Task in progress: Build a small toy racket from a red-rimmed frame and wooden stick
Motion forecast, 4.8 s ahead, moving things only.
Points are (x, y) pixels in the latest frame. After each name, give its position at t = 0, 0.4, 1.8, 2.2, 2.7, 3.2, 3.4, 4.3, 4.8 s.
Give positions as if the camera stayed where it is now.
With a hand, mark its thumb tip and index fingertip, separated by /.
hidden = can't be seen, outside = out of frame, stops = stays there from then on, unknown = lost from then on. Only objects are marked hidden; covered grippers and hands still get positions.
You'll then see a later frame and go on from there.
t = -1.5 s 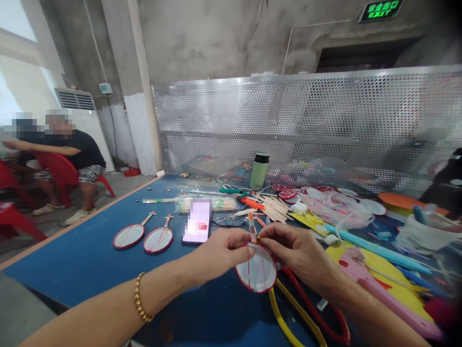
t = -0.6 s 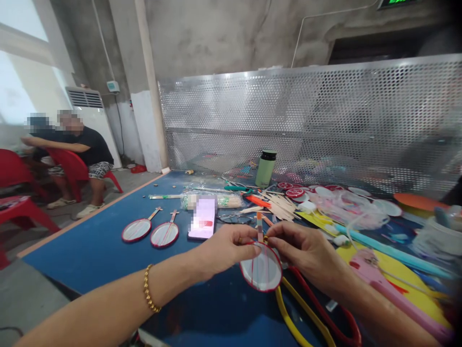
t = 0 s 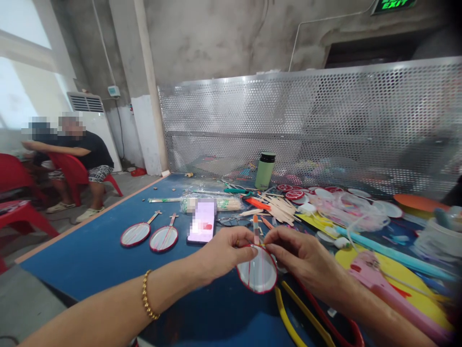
red-rimmed round racket frame: (257, 269) (255, 264) (253, 260) (247, 261) (245, 252) (244, 247) (244, 248) (247, 248) (241, 236)
wooden stick handle: (256, 229) (258, 230) (254, 230) (246, 228) (245, 218) (240, 212) (240, 212) (248, 218) (233, 203)
left hand: (261, 254)/(259, 251) (253, 254)/(256, 251) (250, 244)/(248, 253) (246, 243)/(241, 245) (247, 237)/(245, 243) (244, 231)/(243, 235) (245, 231)/(243, 235) (247, 234)/(250, 239) (240, 220)/(238, 222)
right hand: (264, 243)/(265, 254) (263, 242)/(266, 255) (264, 248)/(264, 256) (264, 263)/(263, 265) (259, 257)/(263, 268) (260, 248)/(259, 259) (258, 245)/(261, 256) (261, 251)/(250, 255) (258, 251)/(249, 254)

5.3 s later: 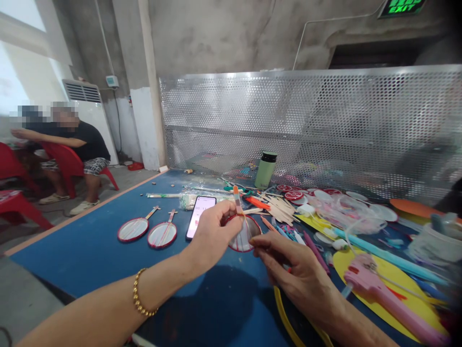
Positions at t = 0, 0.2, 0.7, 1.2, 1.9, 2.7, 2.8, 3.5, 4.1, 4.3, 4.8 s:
red-rimmed round racket frame: (244, 233) (243, 232) (240, 233) (241, 232) (247, 242) (251, 254) (251, 253) (245, 232) (241, 228) (242, 231) (244, 235)
wooden stick handle: (238, 200) (235, 199) (234, 200) (231, 198) (248, 213) (255, 220) (255, 219) (237, 198) (232, 195) (234, 197) (238, 199)
left hand: (243, 219)/(243, 221) (242, 216)/(242, 221) (237, 219)/(239, 226) (236, 217)/(237, 223) (246, 232)/(250, 239) (257, 238)/(257, 246) (255, 237)/(257, 245) (241, 217)/(244, 223) (239, 212)/(242, 216) (240, 212)/(244, 215) (245, 218)/(245, 222)
right hand: (259, 249)/(249, 249) (258, 250)/(245, 243) (252, 259)/(240, 254) (245, 265)/(234, 251) (252, 257)/(241, 255) (259, 255)/(254, 266) (257, 248)/(253, 260) (245, 253)/(240, 250) (242, 251)/(243, 261) (243, 252)/(246, 271) (246, 256)/(251, 269)

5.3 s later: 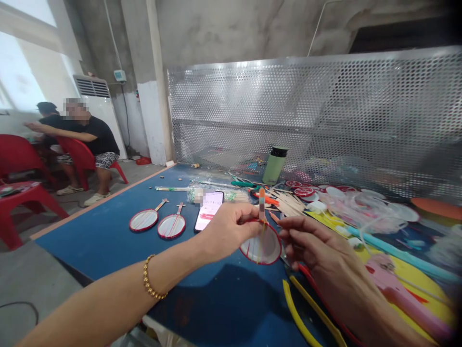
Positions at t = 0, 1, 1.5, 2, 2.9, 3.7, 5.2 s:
red-rimmed round racket frame: (261, 244) (263, 264) (259, 252) (268, 242) (268, 250) stops
wooden stick handle: (262, 205) (282, 229) (268, 215) (277, 207) (278, 215) (279, 217) (282, 216)
left hand: (266, 228)/(267, 231) (273, 245)/(271, 249) (273, 236)/(270, 235) (268, 220)/(255, 239) (267, 228)/(255, 245) (262, 230)/(257, 245) (263, 230)/(264, 242)
right hand: (281, 232)/(276, 228) (275, 229)/(276, 241) (266, 237)/(268, 248) (275, 229)/(276, 241) (274, 232)/(275, 241) (280, 236)/(277, 243) (280, 235)/(281, 236)

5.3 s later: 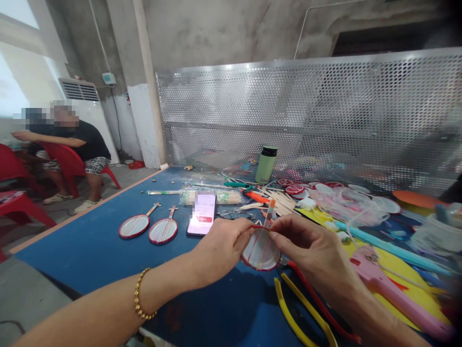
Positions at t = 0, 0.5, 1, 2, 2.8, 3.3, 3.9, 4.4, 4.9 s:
red-rimmed round racket frame: (261, 248) (262, 247) (259, 243) (261, 248) (246, 226) (241, 225) (248, 230) stops
wooden stick handle: (269, 214) (255, 271) stops
left hand: (253, 229)/(255, 241) (252, 228)/(256, 238) (255, 223)/(259, 233) (255, 226)/(257, 238) (256, 237)/(264, 249) (254, 231)/(262, 246) unknown
right hand: (268, 233)/(269, 233) (270, 233)/(266, 231) (268, 229)/(266, 227) (269, 232)/(262, 231) (274, 223)/(261, 219) (273, 227)/(262, 223) (260, 258)/(241, 251) (262, 259)/(238, 252) (262, 260)/(235, 251)

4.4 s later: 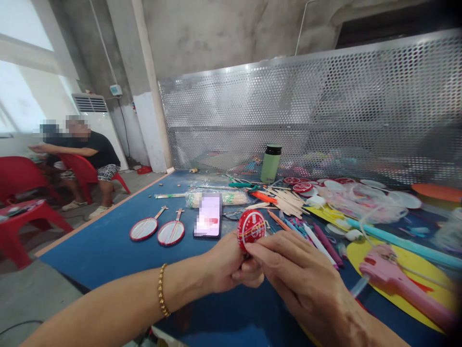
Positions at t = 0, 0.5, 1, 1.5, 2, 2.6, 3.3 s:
left hand: (268, 245)/(254, 258) (268, 244)/(255, 257) (268, 245)/(253, 259) (268, 242)/(251, 259) (265, 237)/(248, 265) (264, 238)/(268, 253) (264, 234)/(264, 249)
right hand: (268, 259)/(242, 251) (268, 260)/(240, 251) (267, 259)/(239, 247) (263, 261)/(244, 253) (276, 244)/(258, 233) (278, 238)/(262, 230) (284, 222)/(272, 220)

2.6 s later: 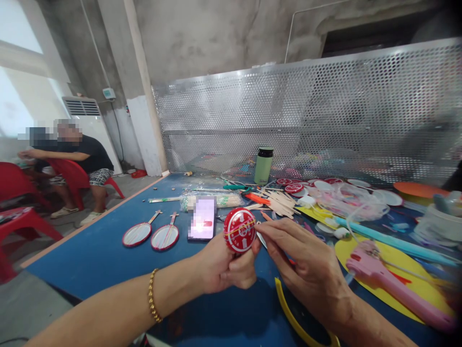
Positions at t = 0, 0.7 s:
right hand: (268, 238)/(252, 231) (273, 222)/(262, 221)

